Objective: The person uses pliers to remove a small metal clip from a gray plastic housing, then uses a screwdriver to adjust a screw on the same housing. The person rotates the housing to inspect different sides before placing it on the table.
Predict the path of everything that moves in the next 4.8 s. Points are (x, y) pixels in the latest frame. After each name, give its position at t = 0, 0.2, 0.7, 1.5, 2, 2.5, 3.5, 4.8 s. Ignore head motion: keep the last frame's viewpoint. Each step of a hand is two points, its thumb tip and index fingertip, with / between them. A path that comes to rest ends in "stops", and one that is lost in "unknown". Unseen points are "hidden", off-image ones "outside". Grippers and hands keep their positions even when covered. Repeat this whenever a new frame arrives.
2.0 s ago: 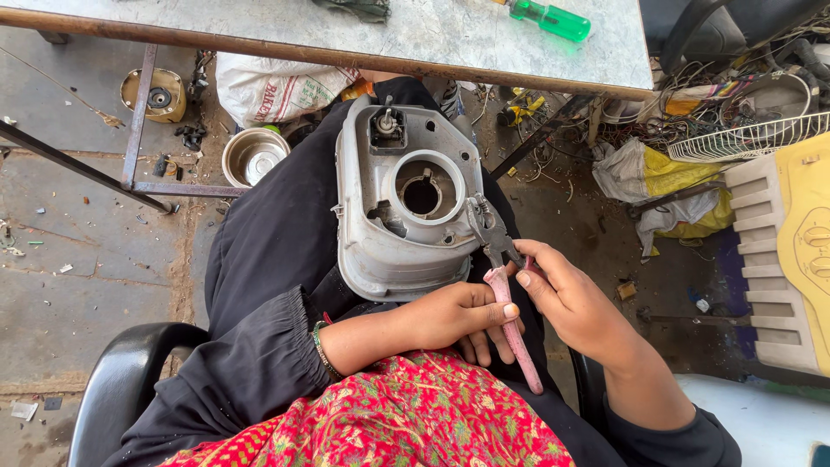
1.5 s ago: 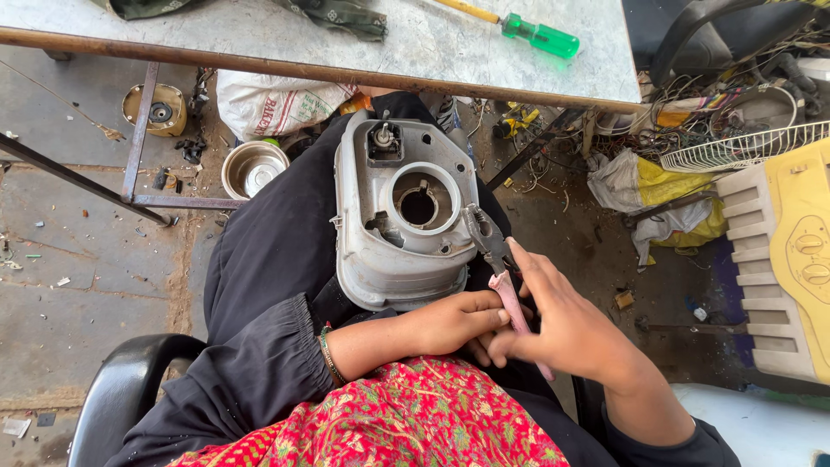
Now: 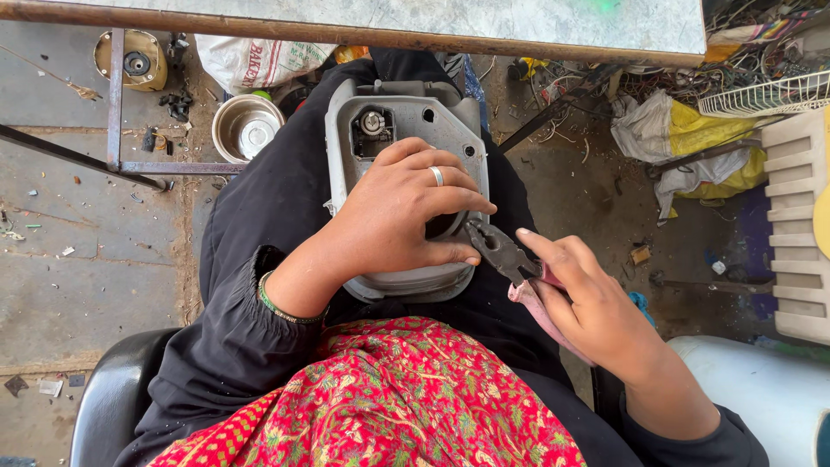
pliers with pink and red handles: (533, 284) (526, 288) (529, 282) (526, 278) (525, 280) (544, 258) (548, 224) (544, 250)
left hand: (471, 264)/(488, 211) (471, 271)/(487, 218) (474, 258)/(493, 210) (478, 252)/(486, 208) (474, 254)/(488, 210) (479, 269)/(497, 208) (492, 289)/(515, 199) (489, 217)/(500, 170)
right hand: (523, 292)/(525, 232) (520, 303)/(516, 233) (520, 296)/(516, 224) (498, 344)/(518, 227) (515, 312)/(520, 239) (549, 289)/(529, 223) (537, 239)/(546, 191) (525, 306)/(525, 252)

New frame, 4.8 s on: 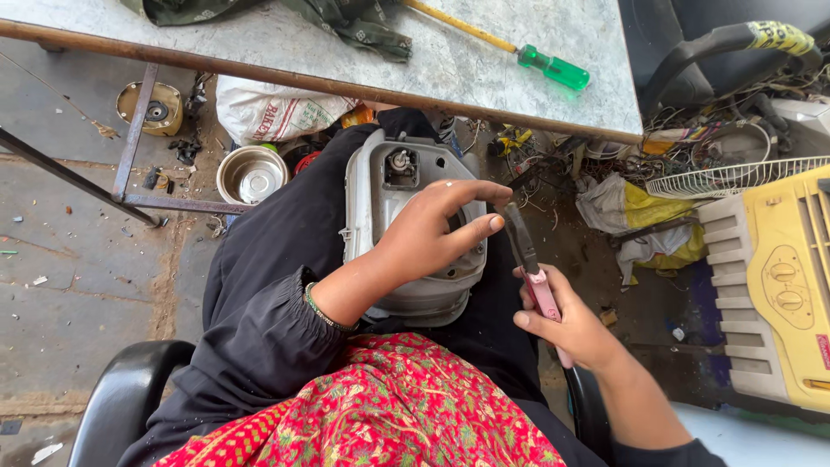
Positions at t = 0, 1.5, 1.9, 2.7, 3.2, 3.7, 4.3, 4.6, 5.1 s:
pliers with pink and red handles: (533, 271) (522, 297) (527, 299) (528, 294) (548, 241) (538, 197) (519, 187) (516, 192) (537, 173)
gray plastic housing: (415, 227) (415, 227) (415, 227) (419, 231) (419, 226) (412, 219) (419, 221) (433, 223) (421, 220)
left hand: (498, 225)/(505, 190) (530, 341)/(521, 373) (533, 333)/(524, 376) (507, 208)/(510, 191) (530, 231)/(502, 222) (526, 231)/(486, 215) (521, 219)/(474, 217) (515, 221)/(486, 205) (535, 178)/(542, 137)
right hand: (519, 319)/(517, 274) (542, 311)/(530, 288) (519, 372)/(539, 279) (538, 347)/(545, 276) (553, 261)/(551, 221) (561, 198)/(527, 179) (522, 160)/(510, 160) (521, 172)/(503, 168) (664, 155)/(717, 80)

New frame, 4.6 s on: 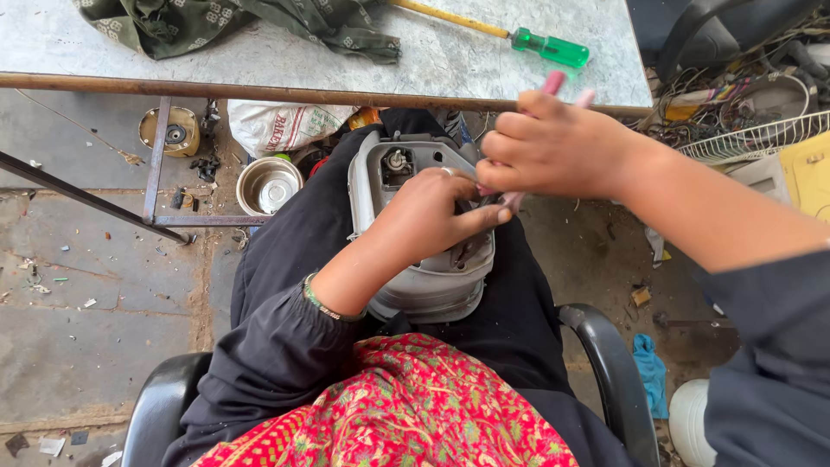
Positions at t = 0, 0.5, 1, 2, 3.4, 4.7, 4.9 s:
pliers with pink and red handles: (503, 192) (516, 175) (530, 194) (519, 203) (524, 219) (552, 181) (523, 187)
gray plastic housing: (423, 228) (403, 222) stops
left hand: (505, 222)/(476, 206) (517, 179)/(522, 133) (527, 188)/(548, 143) (511, 192)/(536, 145) (518, 219)/(540, 169) (552, 219)/(525, 226) (545, 213)/(529, 222)
right hand: (508, 169)/(487, 168) (647, 150)/(706, 58) (632, 162)/(644, 128) (612, 190)/(629, 162) (626, 224)/(628, 166) (650, 158)/(540, 148) (649, 154)/(535, 73)

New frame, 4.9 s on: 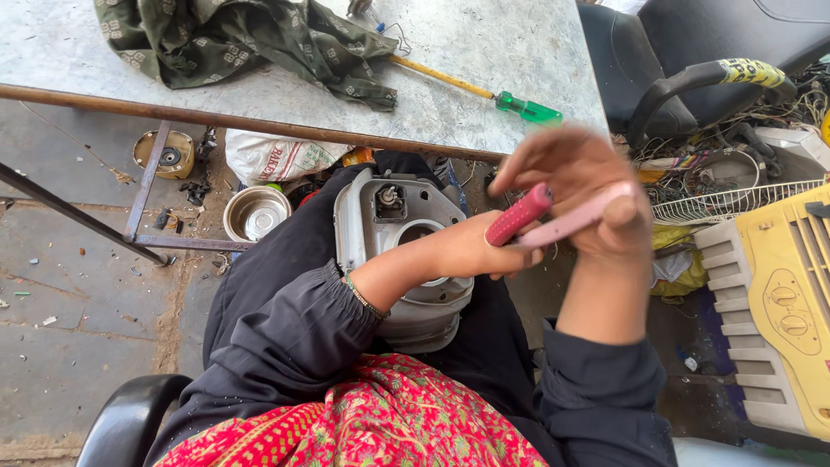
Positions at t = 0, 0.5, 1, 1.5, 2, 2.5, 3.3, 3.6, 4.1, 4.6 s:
pliers with pink and red handles: (521, 233) (519, 228) (526, 231) (532, 232) (536, 242) (532, 247) (526, 243) (525, 247) stops
left hand: (538, 258)/(523, 266) (534, 258)/(533, 230) (532, 260)/(534, 203) (545, 249)/(528, 178) (529, 218)/(544, 196) (537, 228)/(548, 193) (532, 227)/(538, 192) (532, 233)/(538, 196) (529, 237)/(537, 225) (530, 280)/(541, 283)
right hand: (629, 210)/(536, 142) (500, 200)/(509, 180) (534, 194)/(586, 145) (539, 204)/(579, 111) (579, 244)/(640, 113) (582, 256)/(670, 143) (576, 253)/(660, 135) (576, 255)/(650, 141) (591, 213)/(578, 162) (582, 245)/(538, 205)

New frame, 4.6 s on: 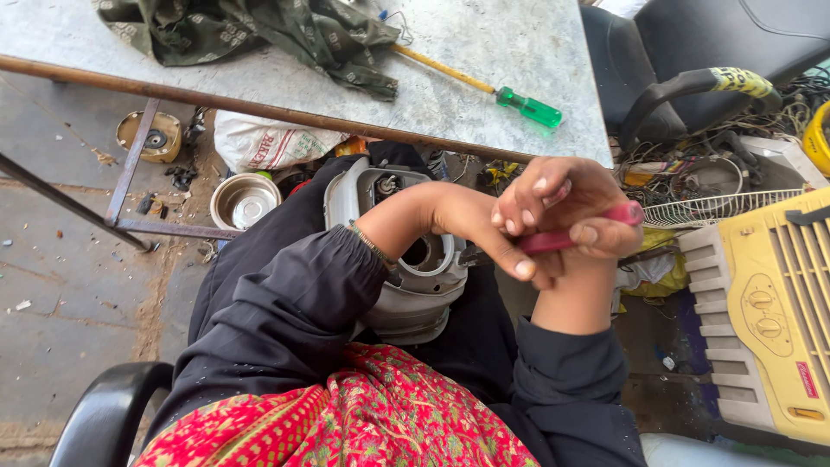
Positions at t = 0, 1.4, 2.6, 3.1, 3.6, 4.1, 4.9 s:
pliers with pink and red handles: (532, 239) (514, 224) (534, 239) (526, 234) (519, 234) (512, 232) (530, 225)
left hand: (529, 271)/(539, 276) (524, 266)/(538, 196) (530, 232)/(542, 204) (519, 219)/(533, 189) (514, 222)/(526, 192) (506, 220)/(517, 197) (524, 254)/(515, 260)
right hand: (585, 236)/(544, 194) (541, 167)/(599, 129) (611, 211)/(640, 101) (605, 224)/(639, 116) (599, 226)/(615, 123) (580, 195)/(565, 131) (569, 232)/(524, 180)

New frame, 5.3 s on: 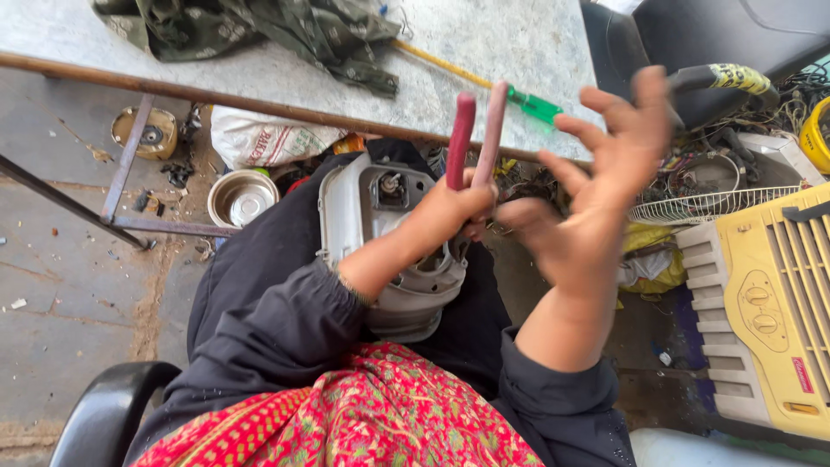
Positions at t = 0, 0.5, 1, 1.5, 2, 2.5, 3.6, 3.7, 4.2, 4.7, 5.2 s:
pliers with pink and red handles: (468, 179) (507, 234) (587, 266) (578, 284) (571, 275) (577, 266) hidden hidden (718, 276) (636, 324) (566, 257)
gray plastic housing: (392, 248) (391, 256) (392, 263) (417, 276) (419, 254) (425, 233) (434, 246) (436, 249) (440, 253) (459, 268) (481, 271)
left hand: (495, 197)/(494, 203) (486, 287)/(483, 201) (443, 291)/(446, 221) (438, 311)/(456, 237) (415, 292)/(431, 215) (420, 290)/(442, 211) (492, 368)/(509, 339) (492, 373)/(505, 347) (489, 372)/(515, 338) (477, 340)/(512, 295) (477, 380)/(483, 327)
right hand: (510, 224)/(638, 110) (503, 195)/(583, 131) (663, 213)/(730, 174) (632, 241)/(659, 186) (606, 248)/(627, 204) (604, 253)/(624, 215) unknown

